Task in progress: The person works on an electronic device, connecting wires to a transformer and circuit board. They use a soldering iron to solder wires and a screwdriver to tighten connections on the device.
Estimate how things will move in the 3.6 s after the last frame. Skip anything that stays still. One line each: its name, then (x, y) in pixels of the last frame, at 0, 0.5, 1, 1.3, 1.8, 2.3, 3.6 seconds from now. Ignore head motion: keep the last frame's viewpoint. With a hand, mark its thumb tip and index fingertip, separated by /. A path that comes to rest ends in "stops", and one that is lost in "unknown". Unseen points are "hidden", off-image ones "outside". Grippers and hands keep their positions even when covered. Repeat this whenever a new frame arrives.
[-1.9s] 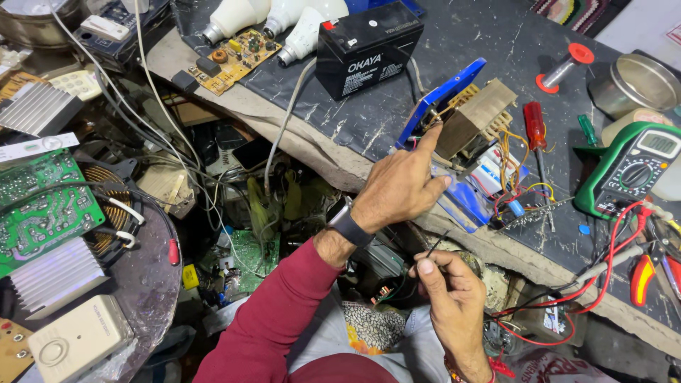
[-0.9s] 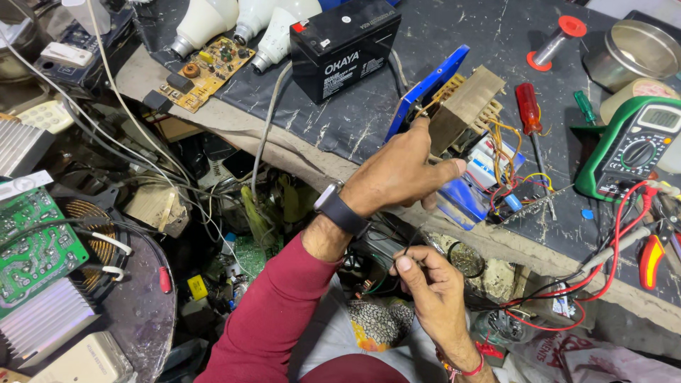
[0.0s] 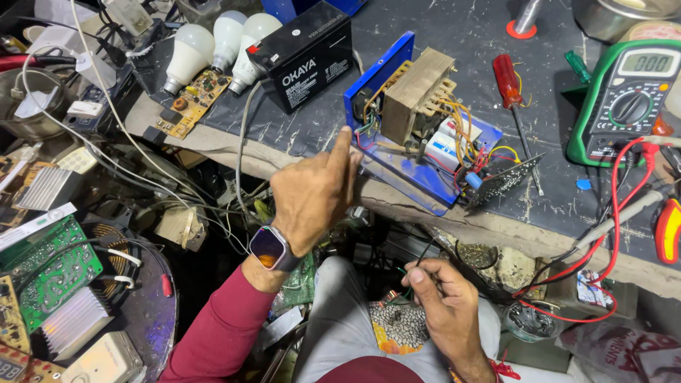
small green circuit board with black and green wires: (408, 285) (394, 290) (399, 285) (397, 282) (413, 268) (413, 270) (431, 291)
left hand: (360, 156)/(348, 128) (376, 122)/(363, 132) (361, 128)/(358, 132) (351, 124)/(346, 127) (350, 122)/(344, 127) (398, 219)/(397, 204) (426, 287)/(428, 278)
right hand: (413, 273)/(408, 269) (402, 279)/(397, 275) (405, 278)/(399, 273) (407, 280)/(401, 275) (416, 274)/(414, 254) (421, 262)/(412, 248) (442, 292)/(449, 288)

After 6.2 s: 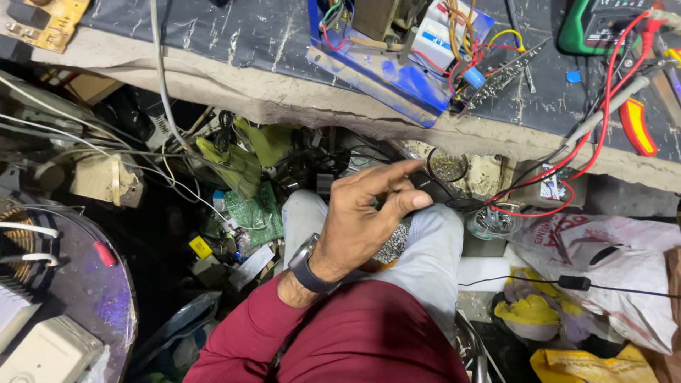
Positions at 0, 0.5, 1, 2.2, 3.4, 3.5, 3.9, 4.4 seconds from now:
small green circuit board with black and green wires: (410, 185) (430, 197) (442, 214) (451, 184) (497, 168) (496, 168) (498, 169) (450, 188)
yellow flux tub: hidden hidden hidden hidden (542, 193) (543, 193) (545, 189) outside
left hand: (423, 197)/(419, 171) (438, 208)/(431, 191) (437, 225)/(435, 209) (449, 193)/(445, 178) (496, 176)/(492, 167) (498, 176)/(493, 167) (493, 177)/(490, 170) (445, 190)/(437, 183)

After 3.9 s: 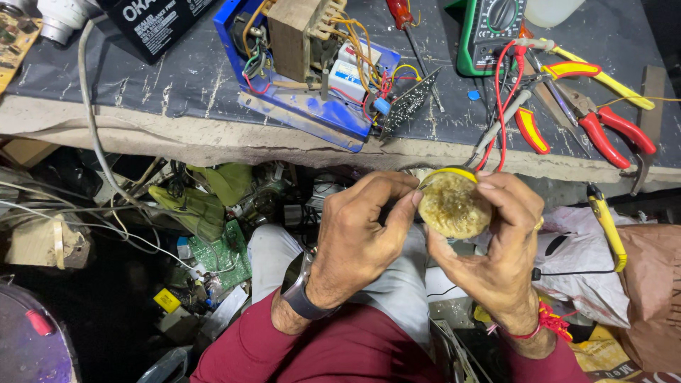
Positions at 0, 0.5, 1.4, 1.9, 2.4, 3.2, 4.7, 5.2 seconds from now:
small green circuit board with black and green wires: (416, 189) (383, 210) (356, 191) (416, 158) (441, 138) (440, 134) stops
yellow flux tub: (454, 203) (586, 133) (566, 106) stops
round metal tin of flux and solder bits: (394, 190) (394, 190) (387, 211) (457, 127) stops
yellow soldering iron: (605, 223) (605, 223) (605, 223) (605, 223) (610, 226) (604, 199) (591, 177) (589, 182)
left hand: (413, 197)/(410, 191) (378, 213)/(371, 207) (352, 201)/(351, 193) (410, 165)/(407, 156) (437, 146)/(435, 137) (437, 143)/(436, 132) stops
right hand: (436, 222)/(493, 188) (569, 138)/(582, 131) (382, 229)/(420, 195) (464, 167)/(522, 130) (640, 244)/(613, 233) (622, 201)/(605, 206) (582, 172)/(574, 180) (577, 178)/(584, 181)

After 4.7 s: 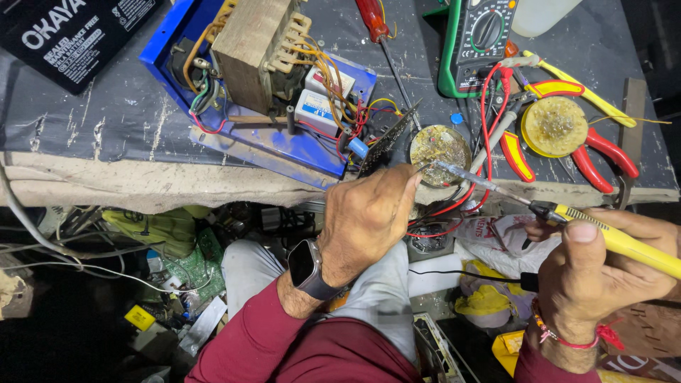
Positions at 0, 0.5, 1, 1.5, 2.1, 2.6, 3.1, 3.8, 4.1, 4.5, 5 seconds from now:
small green circuit board with black and green wires: (418, 172) (419, 172) (416, 171) (418, 170) (416, 167) (416, 168) (417, 167) (411, 176) (418, 180) (385, 205) (350, 214)
yellow soldering iron: (591, 227) (588, 230) (587, 231) (586, 234) (588, 236) (585, 240) (577, 248) (656, 280) (675, 355) (602, 238) (614, 241)
left hand: (415, 181)/(412, 172) (416, 181)/(412, 172) (415, 180)/(411, 173) (417, 179)/(411, 173) (415, 179)/(409, 171) (414, 179)/(407, 172) (414, 178)/(406, 176) (409, 181)/(407, 179) (412, 184)/(407, 180) (380, 210)/(377, 201) (347, 220)/(343, 211)
right hand: (583, 225)/(570, 224) (577, 231)/(580, 226) (576, 230)/(591, 226) (573, 228)/(585, 219) (579, 238)/(597, 236) (565, 244)/(587, 240) (562, 248)/(588, 246) outside/(652, 309) outside (593, 228)/(577, 235) (612, 326)/(552, 306)

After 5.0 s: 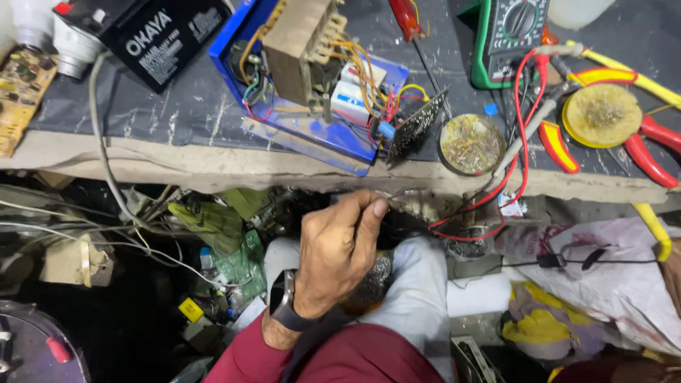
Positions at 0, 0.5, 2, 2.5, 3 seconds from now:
small green circuit board with black and green wires: (383, 197) (348, 208) (308, 209) (298, 207) (276, 187)
round metal tin of flux and solder bits: (471, 145) (471, 145) (515, 137) hidden hidden
left hand: (380, 202)/(377, 195) (344, 216)/(338, 209) (294, 218)/(300, 202) (292, 226)/(298, 217) (274, 214)/(287, 199)
right hand: (653, 318)/(590, 300) (550, 244)/(502, 240) (481, 166)/(562, 93) unknown

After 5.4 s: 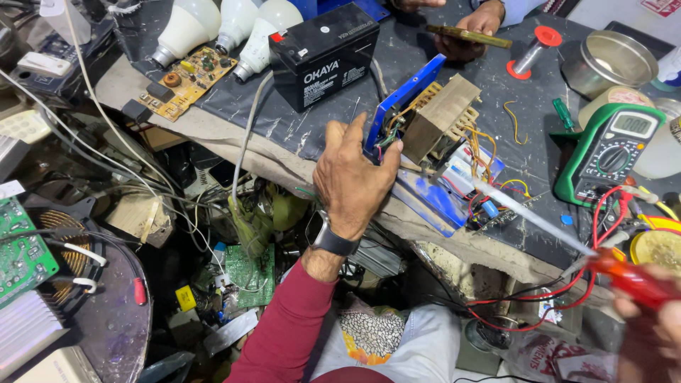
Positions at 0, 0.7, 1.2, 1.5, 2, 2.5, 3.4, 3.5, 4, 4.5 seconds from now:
red-handled screwdriver: hidden (465, 233) (464, 230) (471, 229) (450, 237) (447, 239) (449, 238) (445, 240) (455, 235) (459, 229)
left hand: (399, 144)/(363, 114) (407, 149)/(364, 115) (409, 151)/(370, 117) (409, 150)/(381, 125) (401, 147)/(382, 116) (378, 119)/(375, 101) (390, 107)/(378, 132) stops

